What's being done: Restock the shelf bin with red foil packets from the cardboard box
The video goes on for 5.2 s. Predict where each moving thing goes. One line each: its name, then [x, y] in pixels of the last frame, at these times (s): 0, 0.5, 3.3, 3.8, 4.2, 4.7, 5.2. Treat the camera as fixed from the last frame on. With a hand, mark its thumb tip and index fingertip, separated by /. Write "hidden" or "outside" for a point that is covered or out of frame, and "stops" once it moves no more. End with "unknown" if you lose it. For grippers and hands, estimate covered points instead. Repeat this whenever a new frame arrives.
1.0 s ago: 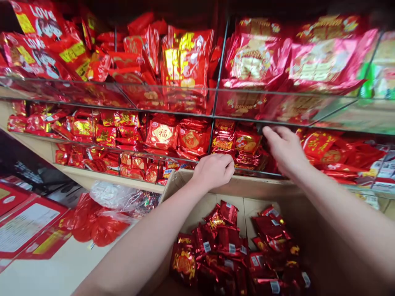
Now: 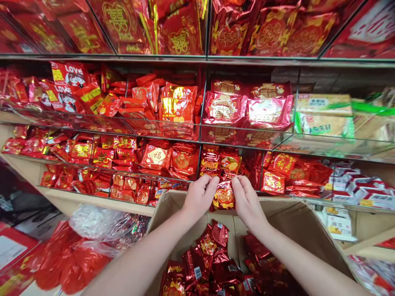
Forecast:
red foil packet with gold emblem: [219, 232] [219, 232] [219, 232] [219, 232] [220, 226] [231, 184] [237, 178]
left hand: [215, 179]/[213, 190] [217, 175]/[211, 188] [214, 181]/[214, 185] [217, 182]/[216, 186] [217, 182]/[217, 184] [225, 171]/[224, 180] [227, 166]/[225, 176]
right hand: [234, 182]/[231, 185] [238, 178]/[232, 187] [228, 144]/[231, 140] [230, 252]/[220, 236] [222, 231]/[212, 222] [238, 177]/[232, 184] [251, 168]/[251, 175]

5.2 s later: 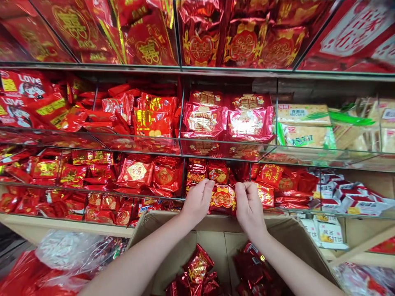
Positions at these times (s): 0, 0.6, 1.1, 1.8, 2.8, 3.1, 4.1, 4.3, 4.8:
red foil packet with gold emblem: [223, 198] [224, 201] [218, 191] [213, 171] hidden hidden hidden hidden hidden
left hand: [213, 184]/[211, 195] [213, 183]/[214, 197] [217, 185]/[218, 183] [190, 179]/[192, 179] [192, 182]/[196, 178] [199, 185]/[200, 172] [198, 189]/[198, 175] stops
right hand: [238, 186]/[239, 193] [239, 184]/[238, 193] [229, 189]/[229, 191] [213, 179]/[216, 170] [205, 160]/[209, 163] [207, 167]/[211, 162] [221, 180]/[223, 167] [220, 178]/[224, 167] [218, 180]/[228, 161]

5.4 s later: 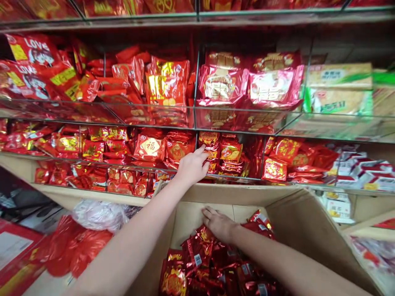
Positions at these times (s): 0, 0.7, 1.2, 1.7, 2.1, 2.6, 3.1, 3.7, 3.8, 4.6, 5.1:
red foil packet with gold emblem: [206, 231] [233, 190] [211, 237] [206, 231] [202, 227] stops
red and yellow biscuit packet: hidden hidden hidden [237, 235] [239, 219] [235, 190] [236, 209] [252, 183] [255, 184] [254, 208] [236, 185]
left hand: [208, 163]/[210, 156] [236, 185]/[232, 174] [217, 238]/[217, 229] [240, 249]/[235, 234] [233, 213]/[235, 208] [228, 180]/[237, 184] [249, 188]/[260, 210] [237, 173]/[235, 183] [239, 176]/[237, 186] [247, 190]/[242, 172] [234, 162]/[232, 162]
right hand: [210, 225]/[202, 221] [239, 194]/[241, 185] [251, 282]/[242, 268] [246, 252]/[239, 248] [244, 213]/[251, 215] [244, 207]/[243, 203] [249, 196]/[244, 195] [269, 169]/[263, 178] [272, 168]/[266, 175] [265, 183]/[264, 188] [245, 196]/[240, 182]

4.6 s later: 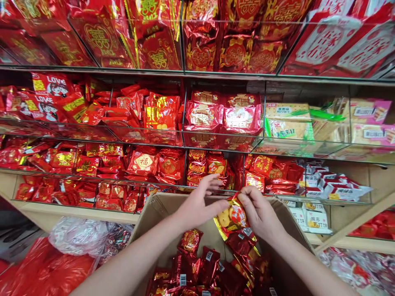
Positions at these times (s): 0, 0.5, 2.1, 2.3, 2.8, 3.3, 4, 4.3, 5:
red and yellow biscuit packet: [232, 217] [217, 196] hidden hidden hidden hidden hidden hidden hidden
red and yellow biscuit packet: [242, 243] [242, 243] [242, 243] [242, 243] [240, 244] [244, 233] [218, 196] [213, 189] [224, 185]
left hand: [225, 201]/[222, 186] [215, 177]/[215, 177] [223, 195]/[221, 181] [225, 191]/[220, 177] [226, 194]/[220, 185] [222, 191]/[217, 183] [208, 179]/[210, 192] [201, 177]/[205, 190] [214, 181]/[210, 184]
right hand: [240, 195]/[241, 199] [224, 206]/[221, 194] [225, 157]/[224, 160] [227, 151]/[225, 158] [241, 252]/[240, 247] [253, 279]/[235, 231] [228, 182]/[229, 194] [219, 187]/[219, 189] [227, 192]/[225, 189]

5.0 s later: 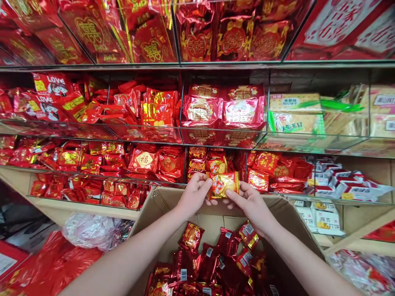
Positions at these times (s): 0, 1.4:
right hand: [226, 191]/[224, 188] [230, 160]/[228, 155]

